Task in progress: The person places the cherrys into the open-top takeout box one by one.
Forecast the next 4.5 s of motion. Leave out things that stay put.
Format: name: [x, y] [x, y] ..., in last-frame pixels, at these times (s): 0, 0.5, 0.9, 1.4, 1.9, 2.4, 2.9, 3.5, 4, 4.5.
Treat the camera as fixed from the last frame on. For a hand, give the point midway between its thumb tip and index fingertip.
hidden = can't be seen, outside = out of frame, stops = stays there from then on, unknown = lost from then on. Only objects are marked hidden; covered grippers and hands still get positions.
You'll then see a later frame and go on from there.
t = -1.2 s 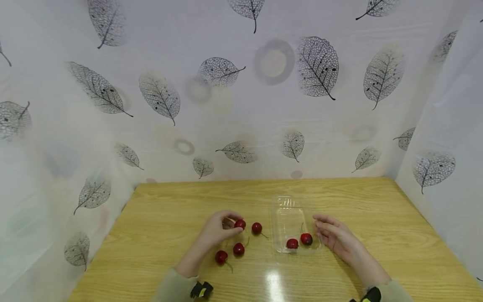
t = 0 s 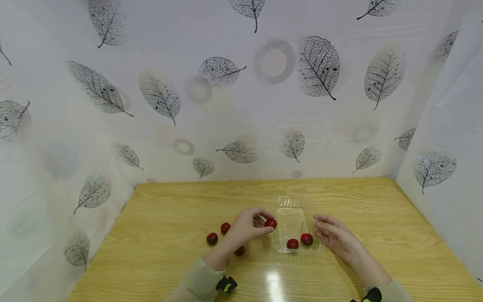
red cherry: [271, 224] [284, 227] [293, 229] [295, 234] [296, 236] [286, 210] stops
left hand: [273, 226] [288, 230] [296, 232] [298, 238] [299, 238] [298, 236] [295, 232] [282, 228] [267, 221] [248, 213]

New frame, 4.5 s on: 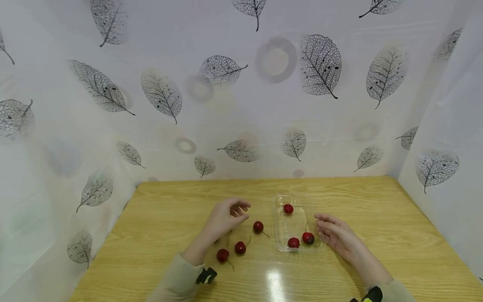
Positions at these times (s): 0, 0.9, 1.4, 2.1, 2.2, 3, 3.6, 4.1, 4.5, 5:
red cherry with a dark patch: [213, 237] [213, 237] [213, 237] [213, 237] [213, 237] [214, 237] [214, 235] [214, 232] [215, 230] [217, 226]
left hand: [249, 212] [224, 214] [216, 222] [214, 229] [213, 230] [214, 236] [215, 236] [214, 234] [214, 231] [217, 227]

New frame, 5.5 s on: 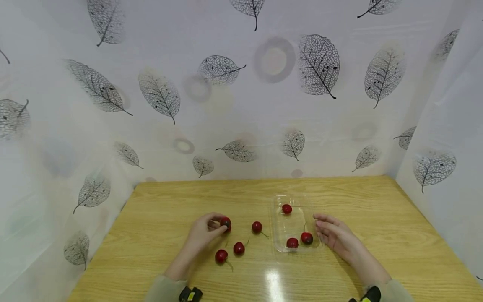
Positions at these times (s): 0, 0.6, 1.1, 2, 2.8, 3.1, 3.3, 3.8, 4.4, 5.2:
red cherry with a dark patch: [225, 223] [240, 220] [252, 222] [268, 218] [287, 220] [292, 224] [294, 227] [295, 232] [297, 236] [285, 231]
left hand: [226, 224] [241, 222] [252, 223] [269, 219] [289, 222] [294, 227] [296, 230] [297, 235] [298, 238] [295, 232]

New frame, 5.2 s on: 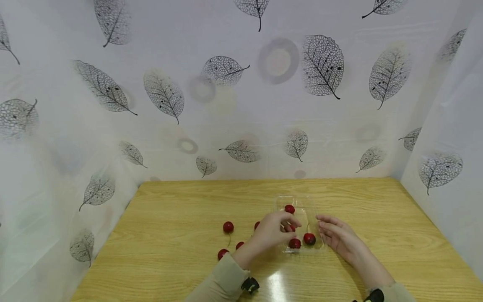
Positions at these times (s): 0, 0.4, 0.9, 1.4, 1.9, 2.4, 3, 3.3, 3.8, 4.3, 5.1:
left hand: [298, 232] [293, 226] [278, 217] [266, 211] [251, 208] [239, 210] [229, 218] [227, 220] [228, 224] stops

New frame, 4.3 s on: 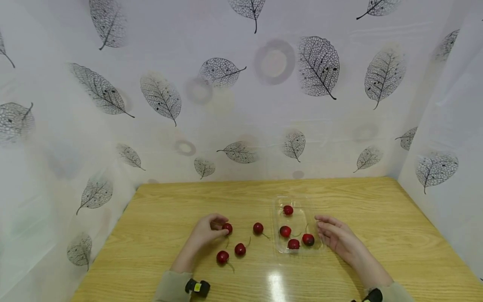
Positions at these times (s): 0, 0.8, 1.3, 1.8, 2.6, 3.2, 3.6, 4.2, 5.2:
red cherry: [227, 228] [227, 228] [227, 228] [227, 226] [235, 223] [245, 221] [254, 219] [269, 217] [294, 221]
left hand: [227, 227] [227, 229] [227, 228] [227, 228] [236, 224] [247, 221] [256, 220] [271, 218] [295, 223]

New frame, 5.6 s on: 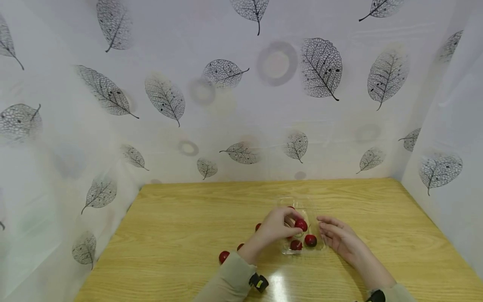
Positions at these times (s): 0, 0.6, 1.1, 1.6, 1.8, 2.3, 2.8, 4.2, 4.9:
red cherry: [301, 226] [301, 232] [301, 236] stops
left hand: [303, 228] [305, 234] [304, 237] [302, 230] [301, 227] [288, 217] [272, 208] [239, 220] [230, 232]

